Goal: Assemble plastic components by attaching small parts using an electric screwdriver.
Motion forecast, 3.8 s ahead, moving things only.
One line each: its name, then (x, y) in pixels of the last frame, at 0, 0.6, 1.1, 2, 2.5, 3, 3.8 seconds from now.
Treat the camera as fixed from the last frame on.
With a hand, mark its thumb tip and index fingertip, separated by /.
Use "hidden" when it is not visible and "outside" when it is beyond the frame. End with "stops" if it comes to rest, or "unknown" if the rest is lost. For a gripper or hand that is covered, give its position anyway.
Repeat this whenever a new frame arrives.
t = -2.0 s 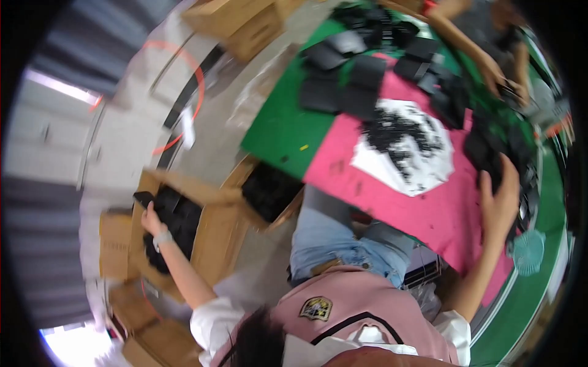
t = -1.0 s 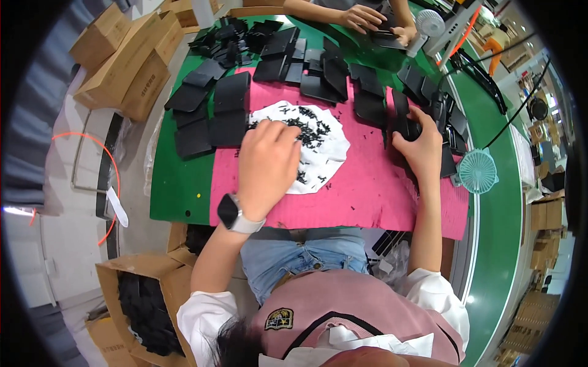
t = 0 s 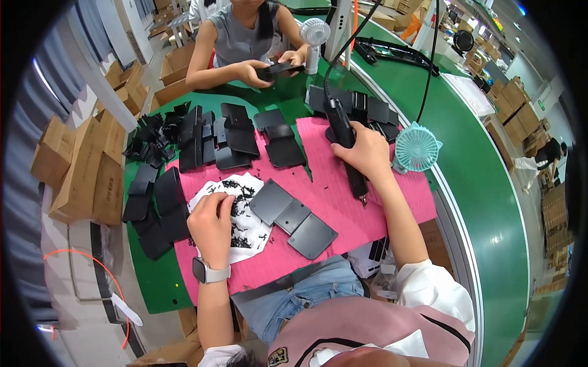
black electric screwdriver: (346, 147) (365, 149) (356, 160) (348, 134) (340, 132) (354, 144) (372, 170)
left hand: (230, 199)/(225, 198) (281, 228)/(281, 220) (293, 237)/(287, 228) (288, 224)/(265, 211) (288, 221)/(269, 210) (289, 221)/(271, 211) (315, 223)/(311, 214)
right hand: (339, 144)/(355, 127) (386, 142)/(335, 99) (381, 146)/(337, 133) (323, 152)/(307, 137) (310, 161)/(302, 147) (334, 169)/(313, 148) (438, 156)/(397, 130)

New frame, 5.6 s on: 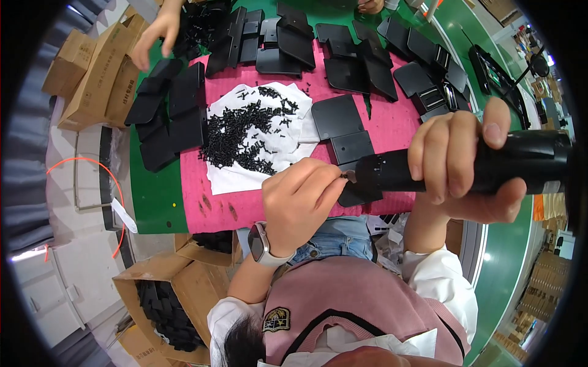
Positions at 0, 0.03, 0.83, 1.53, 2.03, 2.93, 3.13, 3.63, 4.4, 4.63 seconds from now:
black electric screwdriver: (464, 168) (464, 164) (448, 102) (441, 125) (413, 110) (427, 121) stops
black plastic folding stand: (347, 147) (347, 147) (348, 151) (349, 147) (345, 147) (198, 259) (162, 305) hidden hidden hidden
left hand: (338, 178)/(334, 175) (337, 177)/(334, 175) (339, 159)/(325, 142) (345, 157)/(324, 136) (343, 180)/(325, 153) (181, 257)/(180, 240) (150, 308)/(150, 299) (189, 281)/(184, 283) (249, 217)/(246, 211) (251, 221)/(249, 215)
right hand: (521, 204)/(498, 131) (519, 197)/(491, 125) (393, 128)/(383, 83) (387, 156)/(383, 88) (408, 126)/(429, 78) (312, 230)/(299, 221) (255, 238)/(255, 231) (177, 225)/(151, 226) (199, 209)/(170, 200) (197, 231)/(169, 226)

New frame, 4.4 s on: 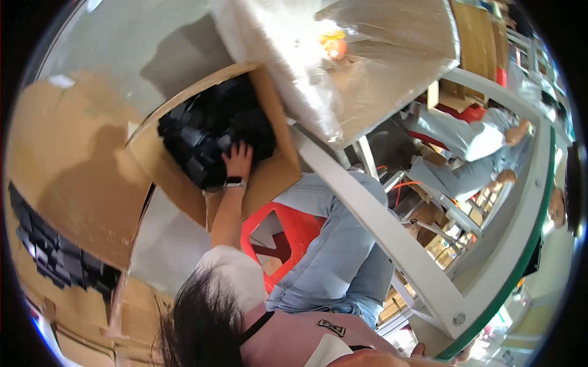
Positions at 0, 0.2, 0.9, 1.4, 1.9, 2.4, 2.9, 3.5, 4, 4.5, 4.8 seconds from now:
black electric screwdriver: (444, 310) (444, 310) (444, 310) (444, 310) (444, 310) (444, 310) (444, 310) (442, 297) (457, 334) (458, 352) (460, 351)
black plastic folding stand: (497, 276) (497, 276) (497, 276) (497, 276) (497, 276) hidden hidden (503, 280) (458, 327) (445, 333) (445, 333)
bunch of small black plastic plates: hidden hidden hidden (149, 180) (529, 334) (487, 260) stops
left hand: (243, 156)/(246, 144) (237, 160)/(242, 150) (227, 151)/(226, 133) (152, 180)/(149, 170) unknown
right hand: (432, 322)/(453, 323) (418, 338)/(433, 343) (418, 339)/(441, 343) (418, 340)/(443, 354) (412, 342)/(427, 341) (422, 324)/(433, 321) (434, 317)/(440, 317) (455, 292)/(455, 293) (458, 339)/(468, 319) (452, 359)/(470, 340) (455, 358)/(474, 340)

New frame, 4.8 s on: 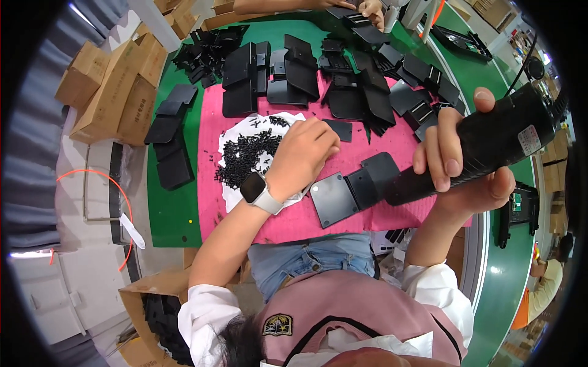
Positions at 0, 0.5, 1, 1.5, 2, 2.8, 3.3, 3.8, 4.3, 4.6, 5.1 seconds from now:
black electric screwdriver: (473, 149) (453, 170) (450, 148) (437, 139) (426, 170) (451, 200) (434, 191) (455, 202) (443, 219) (440, 214) (449, 241)
black plastic folding stand: (356, 189) (356, 189) (356, 188) (357, 193) (354, 192) (353, 192) (353, 192) (362, 190) (365, 187) (366, 186) (345, 197)
small black screw: hidden hidden hidden hidden hidden hidden (335, 195) (370, 205) hidden hidden hidden
left hand: (335, 155)/(332, 149) (348, 174)/(351, 166) (358, 166)/(346, 144) (356, 176)/(341, 167) (355, 178)/(342, 173) (297, 162)/(289, 160) (328, 200)/(331, 187) (360, 224)/(353, 174) (356, 214)/(357, 183) (358, 215)/(361, 183) (356, 216)/(352, 185)
right hand: (517, 176)/(465, 73) (520, 212)/(500, 150) (490, 174)/(454, 117) (400, 170)/(397, 129) (379, 198)/(387, 151) (474, 256)/(469, 179) (506, 228)/(481, 166) (488, 248)/(472, 186) (426, 263)/(426, 209) (425, 262)/(423, 212) (477, 288)/(482, 238)

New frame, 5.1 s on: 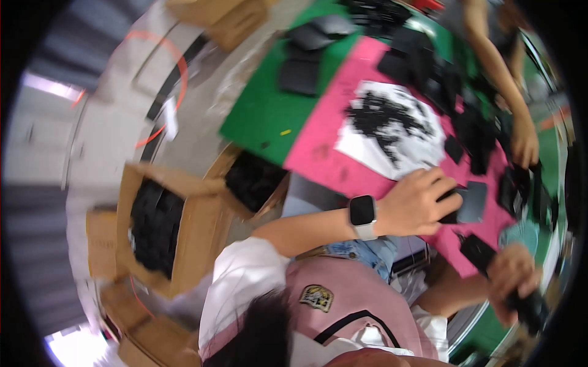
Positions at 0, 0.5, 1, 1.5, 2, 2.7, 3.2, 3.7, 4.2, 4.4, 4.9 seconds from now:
black electric screwdriver: (503, 280) (486, 278) (488, 275) (486, 293) (486, 286) (482, 305) (476, 306) (495, 299) (504, 278) (508, 279) (533, 249)
black plastic folding stand: (452, 202) (159, 206) hidden hidden hidden hidden hidden hidden hidden hidden hidden
black plastic folding stand: (425, 57) (425, 57) (425, 57) (425, 57) (425, 57) (443, 104) (456, 198) (455, 193) (470, 197) stops
left hand: (436, 224)/(454, 197) (164, 204)/(161, 209) (176, 158)/(168, 153) (322, 34)/(322, 17) (422, 43)/(401, 25) (457, 85)/(454, 78) (453, 198)/(459, 189) (422, 213)/(429, 207) (438, 224)/(442, 220) (434, 223)/(436, 217) (463, 194)/(466, 172)
right hand: (495, 330)/(520, 290) (513, 327)/(524, 290) (494, 307)/(507, 269) (485, 318)/(497, 288) (473, 317)/(491, 283) (470, 340)/(486, 312) (467, 340)/(476, 318) (490, 342)/(503, 318) (512, 328)/(526, 294) (507, 328)/(520, 293) (535, 288)/(546, 244)

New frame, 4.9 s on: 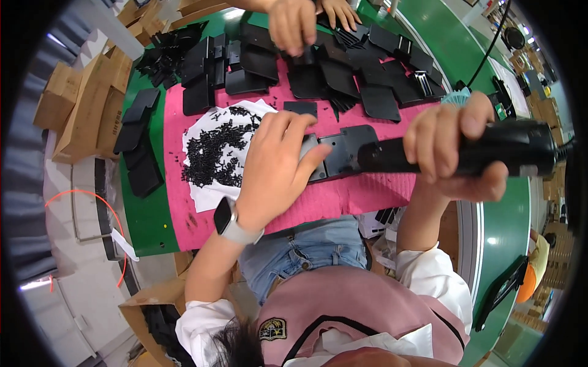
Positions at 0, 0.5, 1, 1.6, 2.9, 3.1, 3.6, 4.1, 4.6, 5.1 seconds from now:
black electric screwdriver: (457, 152) (428, 106) (394, 86) (435, 116) (410, 130) (408, 128) (423, 154) (414, 169) (404, 169) (426, 168)
left hand: (329, 154)/(316, 131) (325, 139)/(316, 130) (326, 142)/(310, 135) (263, 138)/(258, 135) (307, 163)/(304, 149) (310, 168)/(305, 147) (332, 181)/(325, 139) (334, 181)/(326, 141) (334, 181)/(327, 142) (335, 179)/(324, 135)
right hand: (504, 196)/(476, 128) (431, 116)/(393, 75) (367, 113)/(351, 82) (480, 134)/(448, 85) (488, 153)/(455, 96) (485, 143)/(445, 87) (460, 207)/(429, 132) (418, 238)/(404, 174) (420, 239)/(400, 173) (469, 243)/(430, 130)

